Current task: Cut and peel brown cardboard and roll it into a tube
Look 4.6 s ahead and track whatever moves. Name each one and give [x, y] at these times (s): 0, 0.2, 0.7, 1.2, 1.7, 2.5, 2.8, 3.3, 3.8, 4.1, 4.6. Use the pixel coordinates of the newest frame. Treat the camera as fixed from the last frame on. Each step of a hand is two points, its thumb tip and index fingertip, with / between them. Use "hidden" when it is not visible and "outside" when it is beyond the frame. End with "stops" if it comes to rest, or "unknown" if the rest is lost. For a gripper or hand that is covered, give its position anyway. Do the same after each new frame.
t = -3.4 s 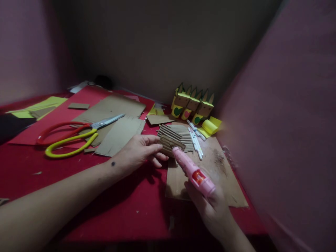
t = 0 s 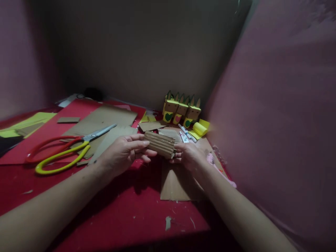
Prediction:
small rolled cardboard tube piece: [160, 144] [165, 147] [160, 154] [159, 157] [158, 157] [158, 156] [158, 152] [159, 151] [159, 152] [158, 151] [161, 150]
left hand: [151, 144]/[153, 141] [154, 148]/[157, 148] [153, 153]/[154, 154] [153, 153]/[155, 154] [154, 146]/[156, 156] [153, 146]/[156, 156] [151, 142]/[156, 149] [152, 144]/[156, 147] [153, 144]/[157, 146] [152, 144]/[157, 144] [155, 144]/[161, 148]
right hand: [171, 146]/[170, 147] [174, 146]/[173, 142] [177, 155]/[165, 144] [177, 161]/[160, 151] [175, 161]/[159, 152] [177, 162]/[163, 147] [176, 146]/[175, 153] [170, 151]/[175, 156] [171, 149]/[174, 154] [170, 150]/[175, 152] [170, 151]/[175, 156]

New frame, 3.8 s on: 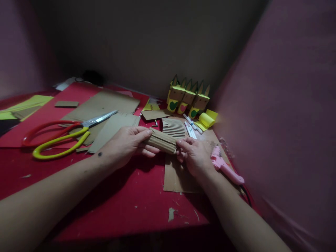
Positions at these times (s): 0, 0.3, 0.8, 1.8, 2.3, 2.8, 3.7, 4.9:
small rolled cardboard tube piece: [162, 141] [162, 141] [165, 140] [165, 138] [167, 138] [167, 135] [172, 139] [165, 137]
left hand: [156, 133]/[161, 135] [156, 133]/[160, 133] [158, 133]/[165, 138] [163, 142]/[167, 137] [167, 144]/[169, 141] [164, 141]/[166, 139] [163, 138]/[165, 141] [162, 139]/[165, 135]
right hand: [175, 140]/[179, 145] [175, 141]/[179, 143] [175, 141]/[180, 147] [169, 143]/[167, 136] [164, 145]/[164, 138] [168, 142]/[168, 135] [170, 142]/[171, 132] [170, 141]/[168, 136]

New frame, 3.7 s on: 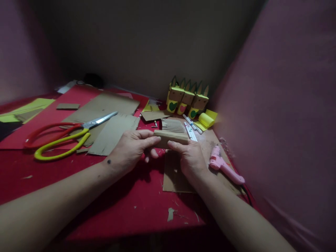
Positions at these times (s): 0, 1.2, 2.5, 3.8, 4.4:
small rolled cardboard tube piece: [171, 139] [164, 137] [172, 142] [167, 163] [161, 145]
left hand: [162, 138]/[163, 142] [161, 139]/[163, 135] [163, 144]/[164, 127] [169, 159]/[175, 136] [168, 151]/[173, 143]
right hand: [168, 142]/[169, 132] [168, 141]/[167, 136] [161, 151]/[166, 137] [169, 172]/[149, 163] [156, 163]/[152, 158]

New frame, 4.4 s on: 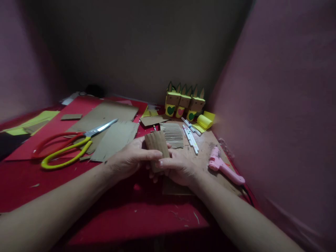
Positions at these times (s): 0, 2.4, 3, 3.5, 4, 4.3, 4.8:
small rolled cardboard tube piece: [158, 148] hidden [176, 117] stops
peeled corrugated cardboard sheet: [173, 135] [190, 119] [156, 138] [169, 143] [172, 145] stops
flat cardboard piece with printed underside: [114, 140] [114, 140] [114, 140] [114, 140] [121, 137] [107, 119] [113, 121]
right hand: [154, 166]/[151, 162] [191, 131]/[197, 118] [164, 145]/[162, 133] [174, 142]/[172, 132] [178, 144]/[176, 134] [178, 145]/[175, 130] [178, 145]/[176, 128]

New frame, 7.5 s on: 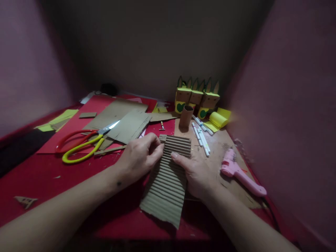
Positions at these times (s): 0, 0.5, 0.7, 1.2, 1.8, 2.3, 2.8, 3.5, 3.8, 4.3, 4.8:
peeled corrugated cardboard sheet: [167, 179] [165, 183] [166, 182] [167, 182] [167, 181] [172, 174] [172, 176] [171, 179] [172, 179] [175, 169] [170, 171]
left hand: [162, 146]/[158, 150] [161, 142]/[160, 144] [160, 140]/[158, 144] [162, 144]/[157, 148] [158, 138]/[154, 144] [156, 136]/[152, 135] [165, 148]/[159, 152] [165, 146]/[158, 151] [163, 145]/[157, 150] [166, 147]/[159, 151] [163, 147]/[157, 145]
right hand: [171, 153]/[167, 148] [168, 155]/[165, 154] [169, 154]/[167, 152] [169, 155]/[167, 153] [169, 155]/[168, 152] [174, 151]/[173, 148] [177, 147]/[170, 148] [179, 147]/[164, 146] [179, 146]/[167, 150] [182, 142]/[176, 143] [177, 146]/[172, 143]

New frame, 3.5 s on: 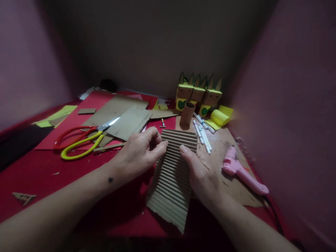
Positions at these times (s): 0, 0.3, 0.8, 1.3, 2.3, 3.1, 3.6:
peeled corrugated cardboard sheet: [172, 177] [173, 177] [176, 167] [172, 169] [168, 174] [167, 177] [168, 177]
left hand: [166, 143]/[159, 148] [164, 142]/[158, 147] [167, 144]/[160, 148] [164, 144]/[158, 142] [160, 147]/[159, 151] [160, 147]/[158, 151] [165, 144]/[159, 147]
right hand: [182, 144]/[166, 143] [181, 143]/[168, 147] [184, 139]/[177, 140] [179, 144]/[174, 140] [176, 147]/[179, 160] [175, 149]/[175, 160] [175, 150]/[176, 158]

